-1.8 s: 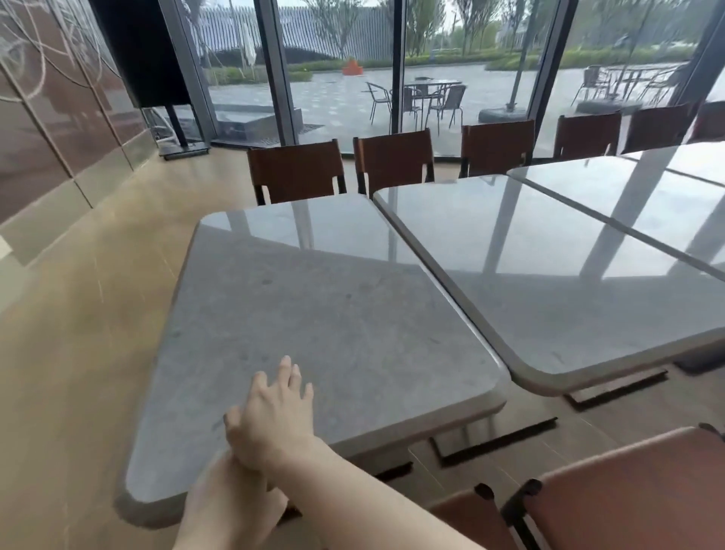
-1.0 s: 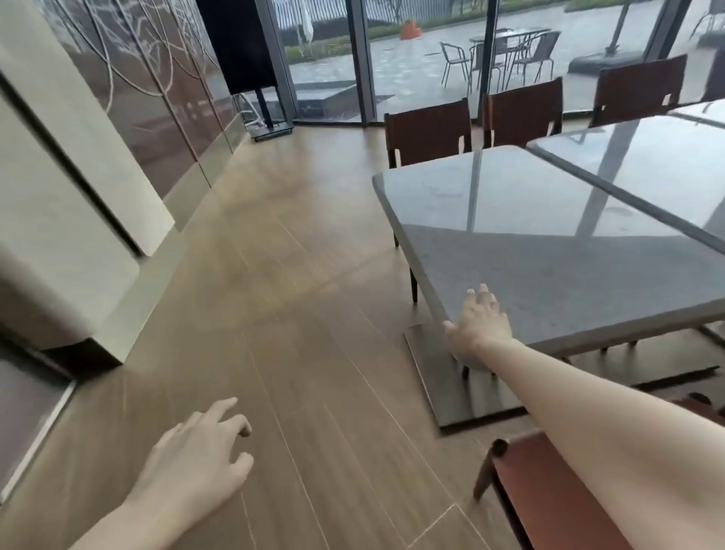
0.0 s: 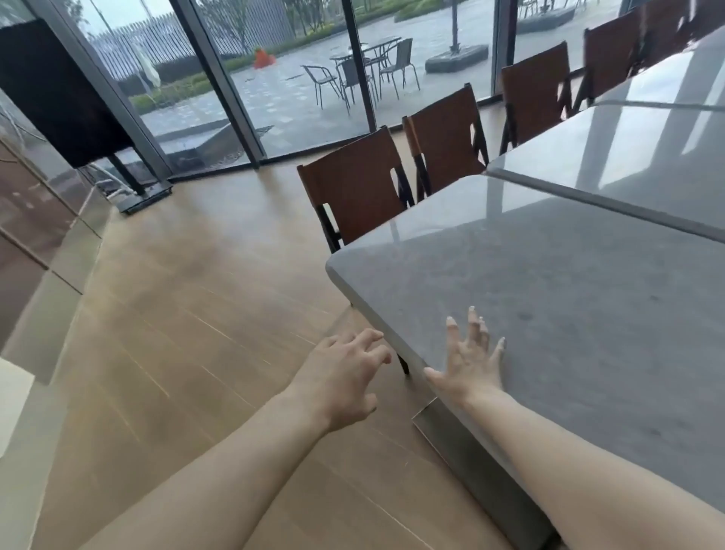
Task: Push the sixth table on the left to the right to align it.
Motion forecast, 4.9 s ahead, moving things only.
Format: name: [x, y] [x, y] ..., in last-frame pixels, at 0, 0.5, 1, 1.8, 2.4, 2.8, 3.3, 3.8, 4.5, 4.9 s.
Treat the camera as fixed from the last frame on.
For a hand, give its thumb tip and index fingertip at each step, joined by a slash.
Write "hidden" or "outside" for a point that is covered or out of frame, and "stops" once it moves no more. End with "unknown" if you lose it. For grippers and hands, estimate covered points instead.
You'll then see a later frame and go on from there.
grey stone-top table: [555, 318] [555, 318] [575, 317] [561, 305] [567, 298] [567, 294] [570, 290] [569, 288] [580, 288] [590, 280]
left hand: [378, 387]/[393, 349] [352, 341]/[379, 291] [380, 329]/[416, 283] [358, 313]/[383, 269] [351, 310]/[388, 268] [350, 305]/[388, 266] [352, 304]/[389, 266] [351, 305]/[389, 266] [352, 305]/[390, 268] [358, 305]/[392, 270]
right hand: [422, 367]/[450, 317] [392, 350]/[434, 335] [389, 362]/[426, 329] [358, 304]/[400, 271] [354, 312]/[400, 276] [358, 308]/[402, 272] stops

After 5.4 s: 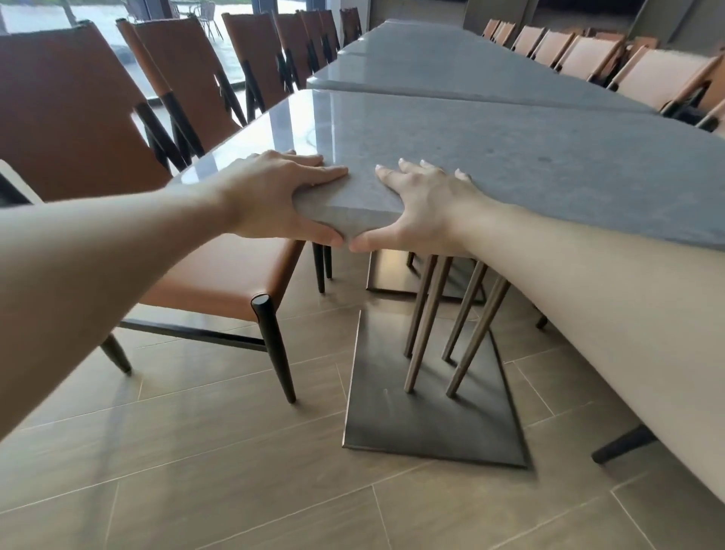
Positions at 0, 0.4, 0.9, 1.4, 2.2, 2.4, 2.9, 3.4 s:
grey stone-top table: [481, 153] [489, 161] [486, 188] [476, 218] stops
left hand: [349, 237]/[347, 170] [347, 235]/[348, 168] [345, 231]/[345, 160] [319, 146]/[334, 152] [312, 85]/[314, 98] [341, 87]/[355, 92] [345, 99]/[358, 95] [297, 56]/[289, 59]
right hand: [349, 241]/[378, 163] [350, 240]/[380, 159] [347, 239]/[380, 155] [354, 173]/[381, 159] [326, 95]/[355, 112] [325, 102]/[358, 112] [326, 109]/[362, 111] [329, 101]/[362, 104]

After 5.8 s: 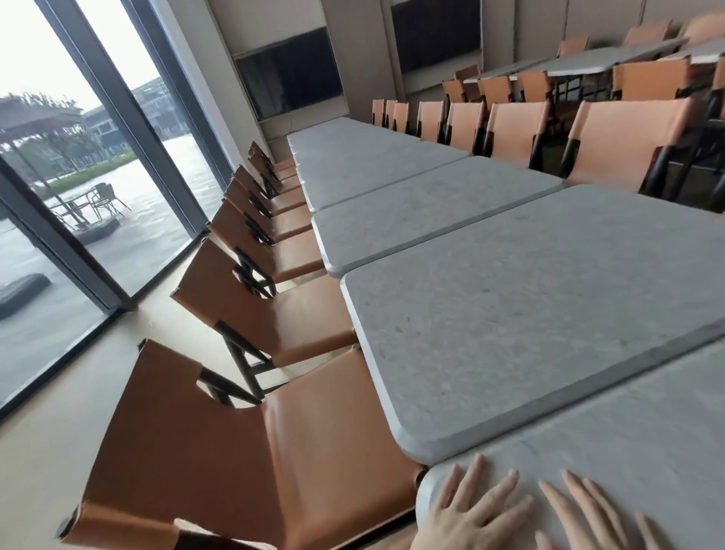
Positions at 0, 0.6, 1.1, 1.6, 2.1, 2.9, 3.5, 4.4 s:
grey stone-top table: [634, 476] [634, 476] [634, 476] [634, 476] outside outside outside outside
left hand: [493, 516]/[503, 484] outside/[538, 504] outside/[532, 522] outside outside outside outside [480, 464]/[494, 479]
right hand: [537, 522]/[528, 462] outside outside outside outside outside outside outside

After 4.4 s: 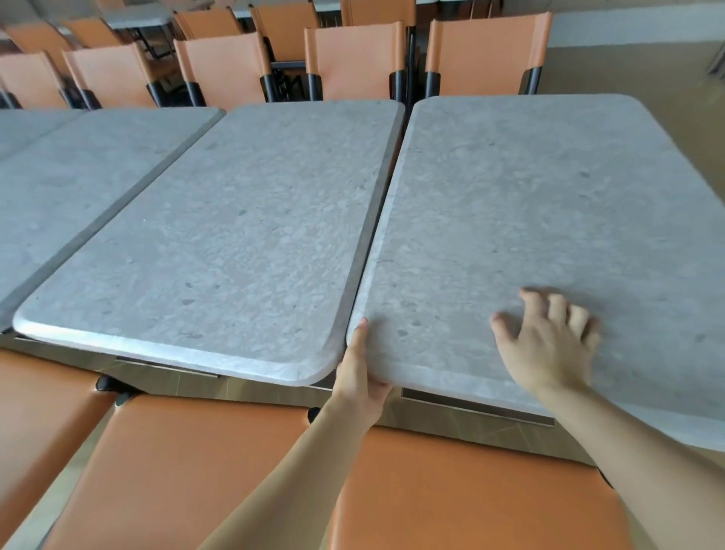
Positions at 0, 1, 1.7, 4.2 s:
grey stone-top table: [538, 221] [568, 236] [564, 251] [46, 205]
left hand: [371, 315]/[377, 326] [379, 314]/[378, 329] [376, 337]/[381, 349] unknown
right hand: [500, 316]/[524, 296] [600, 372]/[575, 374] [600, 394]/[578, 391] unknown

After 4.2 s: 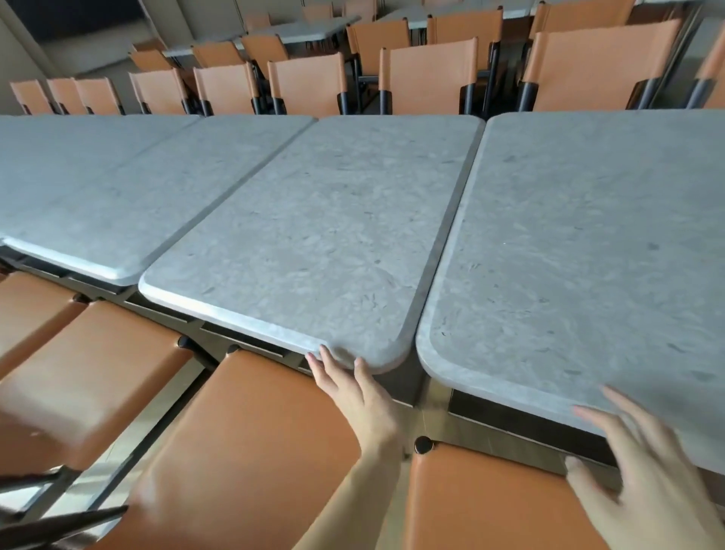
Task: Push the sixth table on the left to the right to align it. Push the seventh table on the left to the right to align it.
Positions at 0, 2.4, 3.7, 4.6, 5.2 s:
grey stone-top table: [181, 181] hidden [268, 245] [289, 215] hidden

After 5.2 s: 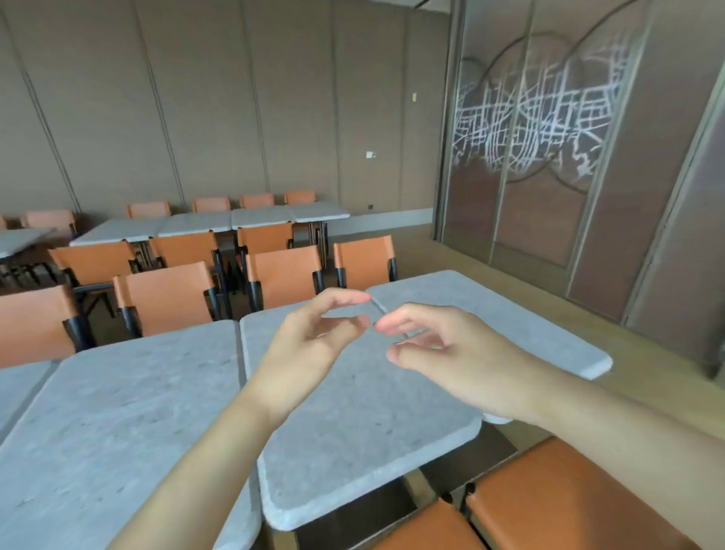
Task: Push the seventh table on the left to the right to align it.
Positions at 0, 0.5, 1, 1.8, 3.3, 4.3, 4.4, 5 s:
left hand: [364, 319]/[376, 299] outside unknown
right hand: [385, 345]/[368, 325] outside unknown

